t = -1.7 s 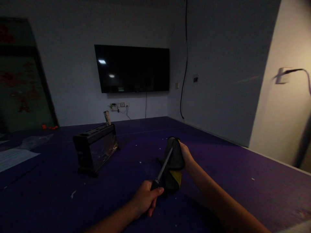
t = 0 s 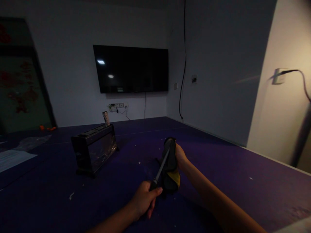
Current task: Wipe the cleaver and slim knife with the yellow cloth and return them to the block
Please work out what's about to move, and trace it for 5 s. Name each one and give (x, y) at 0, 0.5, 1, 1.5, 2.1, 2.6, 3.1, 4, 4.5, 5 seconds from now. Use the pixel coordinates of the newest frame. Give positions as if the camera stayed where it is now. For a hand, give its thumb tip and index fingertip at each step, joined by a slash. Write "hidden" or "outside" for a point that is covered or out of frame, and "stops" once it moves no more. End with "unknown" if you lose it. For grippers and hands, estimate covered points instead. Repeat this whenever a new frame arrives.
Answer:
slim knife-like steel rod with black handle: (159, 173) (159, 173) (158, 170) (156, 168) (155, 164) (153, 156) (143, 152) stops
yellow and dark gray cloth: (170, 168) (170, 168) (168, 170) (166, 171) (163, 172) (158, 174) (155, 178) stops
left hand: (163, 188)/(156, 200) (163, 187)/(156, 202) (162, 186)/(158, 194) (161, 185)/(157, 194) (159, 183)/(155, 192) (156, 176)/(154, 183) (148, 169)/(148, 173) (147, 171)/(147, 176) (149, 173)/(148, 177) (146, 171)/(146, 172)
right hand: (171, 142)/(169, 148) (170, 142)/(168, 148) (165, 145)/(164, 150) (161, 146)/(160, 153) (157, 150)/(155, 157) (152, 155)/(151, 163) (150, 163)/(152, 172) (152, 164)/(151, 173) (152, 163)/(149, 170) unknown

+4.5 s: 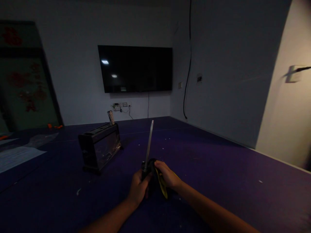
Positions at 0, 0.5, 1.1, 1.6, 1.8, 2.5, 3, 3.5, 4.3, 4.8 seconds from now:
slim knife-like steel rod with black handle: (148, 151) (147, 151) (148, 151) (148, 150) (145, 150) (148, 151) (151, 151) (151, 149) (155, 151) (150, 149)
left hand: (152, 172)/(151, 177) (150, 170)/(149, 172) (148, 169)/(148, 169) (150, 170)/(148, 170) (149, 169)/(145, 170) (149, 170)/(144, 172) (150, 170)/(144, 168) (151, 169)/(149, 173) (151, 172)/(149, 173) (147, 170)/(144, 172)

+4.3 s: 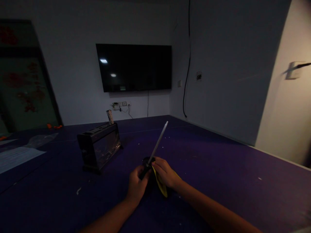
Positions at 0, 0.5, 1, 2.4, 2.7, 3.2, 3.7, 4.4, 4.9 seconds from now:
slim knife-like steel rod with black handle: (155, 150) (150, 147) (150, 148) (151, 146) (150, 146) (123, 125) (53, 129) (59, 132) hidden
left hand: (151, 170)/(149, 171) (148, 168)/(145, 171) (141, 164)/(145, 171) (146, 167)/(146, 170) (146, 167)/(145, 167) (118, 144)/(118, 144) (32, 141)/(32, 140) (25, 140)/(40, 139) unknown
right hand: (152, 163)/(152, 171) (153, 164)/(150, 169) (154, 163)/(151, 170) (153, 162)/(153, 169) (154, 164)/(151, 169) (154, 169)/(151, 171) stops

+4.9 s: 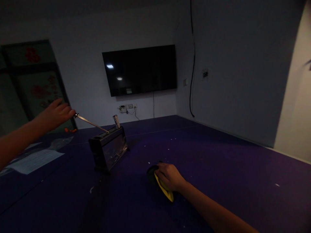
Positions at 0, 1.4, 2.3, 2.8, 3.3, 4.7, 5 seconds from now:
slim knife-like steel rod with black handle: hidden (108, 121) (108, 129) (108, 128) hidden (167, 108) (182, 116)
black knife block: (109, 149) (109, 149) (109, 149) (111, 148) hidden (171, 129) (185, 135)
right hand: (156, 172)/(158, 177) (157, 172)/(159, 177) (157, 173)/(159, 177) (163, 165)/(157, 155) (162, 166)/(155, 158) (183, 121)/(201, 113) (191, 127)/(212, 123)

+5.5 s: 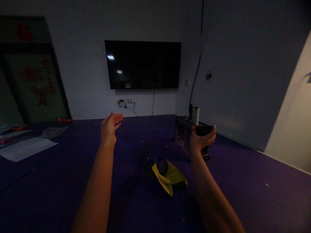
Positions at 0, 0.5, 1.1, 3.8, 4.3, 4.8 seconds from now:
yellow and dark gray cloth: (167, 177) (167, 177) (166, 176) (216, 172) stops
left hand: (115, 111)/(122, 116) (122, 118)/(117, 115) (123, 121)/(119, 115) unknown
right hand: (192, 126)/(215, 127) (189, 118)/(216, 112) (156, 166)/(146, 159) unknown

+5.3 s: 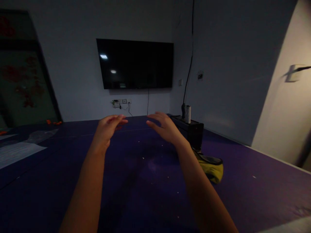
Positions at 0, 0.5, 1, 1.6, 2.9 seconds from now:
slim knife-like steel rod with black handle: (183, 115) (183, 115) (183, 115) (183, 114) (131, 119)
black knife block: (190, 134) (190, 134) (190, 134) (184, 136) (127, 142)
left hand: (124, 115)/(125, 118) (91, 118)/(91, 118) (82, 112)/(90, 119) (81, 113)/(90, 117) (110, 121)/(109, 115)
right hand: (148, 123)/(147, 117) (182, 121)/(209, 117) (181, 125)/(207, 125) (184, 128)/(203, 126) (146, 134)/(146, 123)

